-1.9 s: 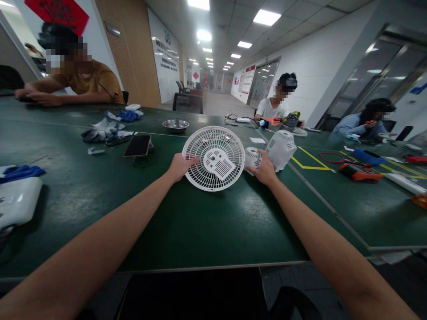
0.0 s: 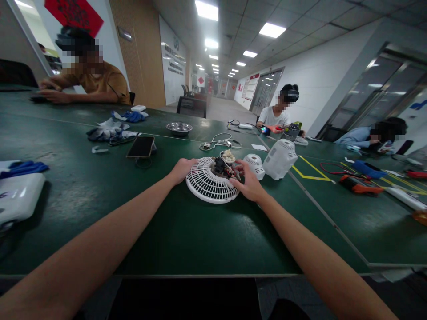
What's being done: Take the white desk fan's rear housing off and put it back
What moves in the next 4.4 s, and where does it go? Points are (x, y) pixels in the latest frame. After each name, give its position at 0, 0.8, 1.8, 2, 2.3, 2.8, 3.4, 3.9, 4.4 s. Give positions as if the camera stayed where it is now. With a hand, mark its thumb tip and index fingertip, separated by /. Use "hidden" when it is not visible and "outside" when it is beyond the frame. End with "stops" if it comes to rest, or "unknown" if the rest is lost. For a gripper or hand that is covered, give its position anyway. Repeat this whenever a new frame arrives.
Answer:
white round fan grille with motor: (213, 180) hidden (210, 193) stops
white vented rear motor housing: (254, 165) (249, 159) (224, 167) (224, 169) (222, 168) (222, 168) (220, 171) (220, 172) (219, 168)
right hand: (231, 178)/(235, 161) (258, 158)/(255, 159) (231, 178)/(236, 154) (230, 182)/(234, 156) (230, 181)/(234, 155) (230, 180)/(235, 156) (230, 182)/(233, 159) (224, 183)/(230, 159) (224, 182)/(228, 158)

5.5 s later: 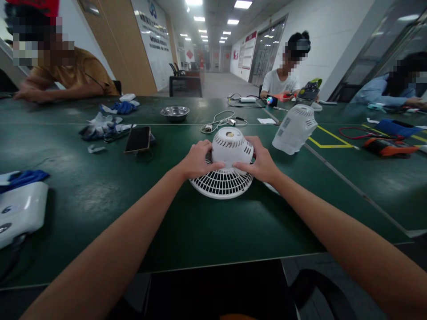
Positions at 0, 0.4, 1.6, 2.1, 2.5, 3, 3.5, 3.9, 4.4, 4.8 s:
white round fan grille with motor: (221, 179) (221, 179) (221, 179) (226, 168) (232, 150) (229, 148) (227, 149) (221, 148) stops
white vented rear motor housing: (232, 148) (232, 152) (230, 154) (236, 145) (249, 131) (243, 152) (245, 152) (265, 146) stops
left hand: (224, 166)/(220, 151) (220, 162)/(220, 142) (226, 181)/(224, 131) (202, 143)/(204, 144) (187, 131)/(200, 139) (212, 147)/(211, 147) (211, 147)/(208, 148) (207, 148)/(204, 148) stops
right hand: (234, 167)/(240, 142) (236, 166)/(243, 135) (237, 172)/(237, 135) (241, 163)/(248, 129) (253, 145)/(255, 132) (250, 144)/(240, 150) (250, 145)/(249, 139) (264, 152)/(271, 135) unknown

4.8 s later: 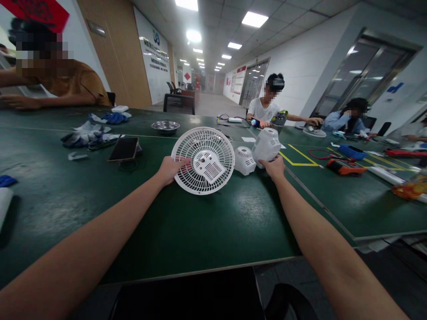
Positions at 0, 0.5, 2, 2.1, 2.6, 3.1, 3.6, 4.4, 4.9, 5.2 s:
white vented rear motor housing with gray label: (269, 140) (284, 121) (275, 131) (275, 133) (273, 135) (274, 134) (276, 134) (276, 134) (280, 126) (241, 149)
stack of white fan housings: (266, 148) (272, 131) (268, 144) (267, 145) (266, 147) (267, 147) (268, 147) (268, 148) (261, 153) (261, 153)
right hand: (260, 161)/(273, 156) (261, 147)/(277, 144) (262, 154)/(276, 149) (264, 153)/(277, 150) (269, 148)/(284, 140) (271, 147)/(286, 140) (272, 147)/(288, 138) (275, 144)/(287, 139) (275, 141)/(290, 133) (241, 156)/(251, 146)

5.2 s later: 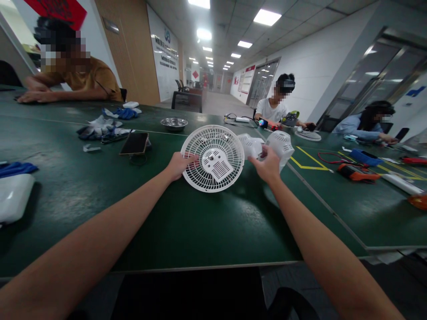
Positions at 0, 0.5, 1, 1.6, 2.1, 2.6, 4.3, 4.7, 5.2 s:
white round fan grille with motor: (212, 158) (212, 158) (212, 158) (211, 155) (216, 155) (209, 174) (207, 178) (205, 184) (205, 184)
white vented rear motor housing with gray label: (252, 148) (246, 158) (245, 155) (245, 155) (245, 155) (245, 155) (218, 158) stops
left hand: (199, 157)/(198, 156) (199, 156)/(197, 156) (199, 156)/(198, 156) (192, 145)/(196, 154) (181, 139)/(195, 153) (193, 153)/(196, 156) (197, 155)/(196, 151) (211, 169)/(212, 156) (211, 174)/(212, 162)
right hand: (250, 156)/(260, 146) (242, 168)/(252, 155) (237, 159)/(236, 165) (230, 159)/(224, 161) (236, 159)/(244, 149) (225, 176)/(233, 154) (228, 172)/(233, 148) (225, 173)/(231, 149) (223, 174)/(228, 150)

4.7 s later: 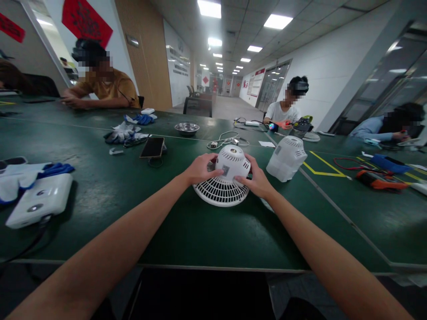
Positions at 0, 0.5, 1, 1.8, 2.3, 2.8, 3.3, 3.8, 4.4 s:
left hand: (223, 173)/(224, 161) (223, 178)/(223, 166) (223, 179)/(223, 167) (224, 181)/(223, 164) (225, 184)/(225, 147) (228, 182)/(229, 147) (227, 186)/(227, 150) (219, 168)/(221, 157) (219, 167)/(220, 160)

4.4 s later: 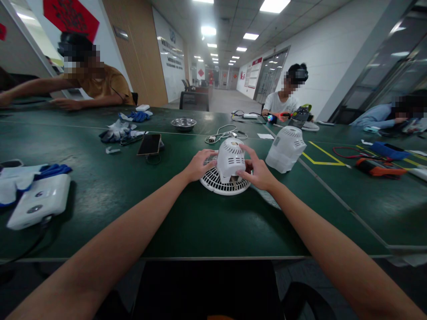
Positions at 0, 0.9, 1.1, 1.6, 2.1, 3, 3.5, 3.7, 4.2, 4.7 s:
white round fan grille with motor: (223, 177) (223, 177) (223, 177) (223, 177) (223, 174) (225, 169) (234, 152) (227, 156) (227, 161) (219, 156)
white vented rear motor housing with gray label: (231, 159) (231, 159) (231, 159) (230, 159) (232, 159) (237, 152) (243, 154) (242, 161) (262, 153) (260, 159)
left hand: (217, 161)/(218, 154) (217, 161)/(218, 154) (217, 161)/(218, 154) (217, 160)/(218, 154) (201, 148)/(206, 154) (203, 151)/(201, 166) (207, 147)/(204, 143) (212, 152)/(213, 153) (212, 156)/(209, 157) (206, 155)/(203, 154)
right hand: (237, 172)/(240, 146) (237, 172)/(240, 146) (237, 172)/(240, 145) (236, 174)/(239, 145) (239, 166)/(241, 146) (240, 168)/(248, 142) (252, 151)/(244, 152) (246, 154)/(235, 160) (256, 160)/(265, 145) (285, 150)/(304, 136)

